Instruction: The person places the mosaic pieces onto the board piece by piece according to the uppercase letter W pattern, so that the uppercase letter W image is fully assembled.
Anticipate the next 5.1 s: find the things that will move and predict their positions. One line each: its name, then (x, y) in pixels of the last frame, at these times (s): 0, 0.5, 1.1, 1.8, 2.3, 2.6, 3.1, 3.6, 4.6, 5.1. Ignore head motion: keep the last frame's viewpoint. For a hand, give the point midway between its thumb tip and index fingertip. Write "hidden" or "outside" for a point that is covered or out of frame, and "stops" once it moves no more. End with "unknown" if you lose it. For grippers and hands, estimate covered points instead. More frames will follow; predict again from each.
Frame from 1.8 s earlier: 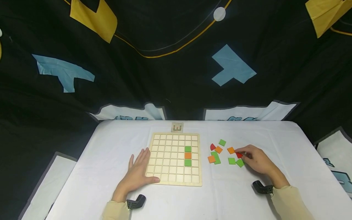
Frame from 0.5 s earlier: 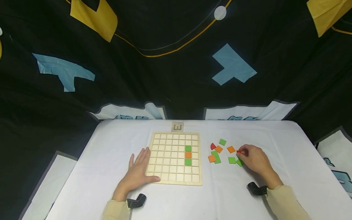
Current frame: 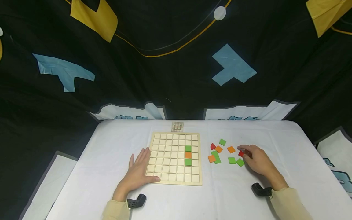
red quarter-circle tile: (241, 154) (242, 154) (244, 154) (239, 153) (225, 157) (217, 160) (205, 165) (195, 167) (189, 169) (188, 169)
right hand: (236, 151) (237, 155) (238, 155) (233, 153) (219, 158) (212, 161) (200, 165) (191, 167) (185, 169) (183, 169)

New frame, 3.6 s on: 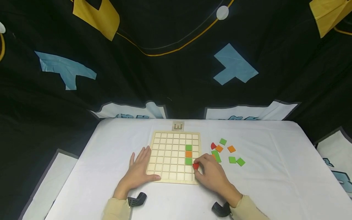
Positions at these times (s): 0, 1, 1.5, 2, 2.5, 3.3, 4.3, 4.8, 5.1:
red quarter-circle tile: (196, 166) (190, 169) stops
right hand: (191, 166) (185, 168) (183, 168) (184, 167) (184, 166) (213, 157) (234, 157) (234, 160) (233, 161)

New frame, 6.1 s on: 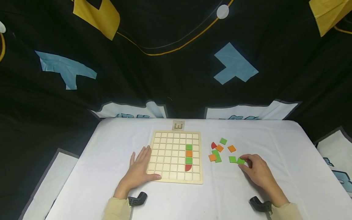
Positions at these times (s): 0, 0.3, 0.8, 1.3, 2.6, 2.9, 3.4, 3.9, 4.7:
green square tile: (241, 161) (241, 162) (241, 162) (240, 160) (213, 166) (207, 168) (197, 169) (189, 169) (182, 167)
right hand: (235, 161) (236, 161) (236, 163) (236, 160) (209, 167) (203, 168) (193, 169) (186, 169) (179, 167)

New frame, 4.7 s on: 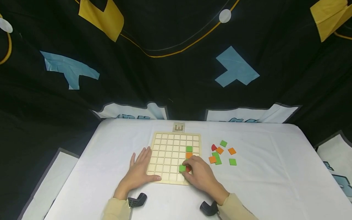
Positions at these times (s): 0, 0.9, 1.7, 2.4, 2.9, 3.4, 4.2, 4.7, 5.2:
right hand: (179, 168) (178, 169) (188, 164) (209, 156) (224, 151) (228, 150) stops

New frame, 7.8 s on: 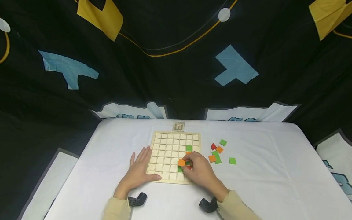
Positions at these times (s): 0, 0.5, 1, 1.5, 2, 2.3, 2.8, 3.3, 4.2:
orange square tile: (181, 163) (176, 166) (174, 167) stops
right hand: (180, 163) (174, 166) (172, 166) (172, 167) (171, 167) (171, 167) (180, 155) (200, 155) (228, 155)

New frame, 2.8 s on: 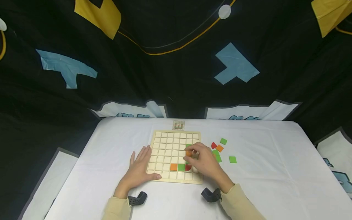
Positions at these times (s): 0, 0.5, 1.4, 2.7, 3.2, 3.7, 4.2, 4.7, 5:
green square tile: (233, 159) (233, 159) (233, 159) (233, 159) (233, 160) (232, 160) (232, 160) (227, 158) (221, 157)
right hand: (180, 154) (200, 154) (228, 154) (230, 160) (230, 161) (230, 160) (230, 159) (224, 158) (218, 158)

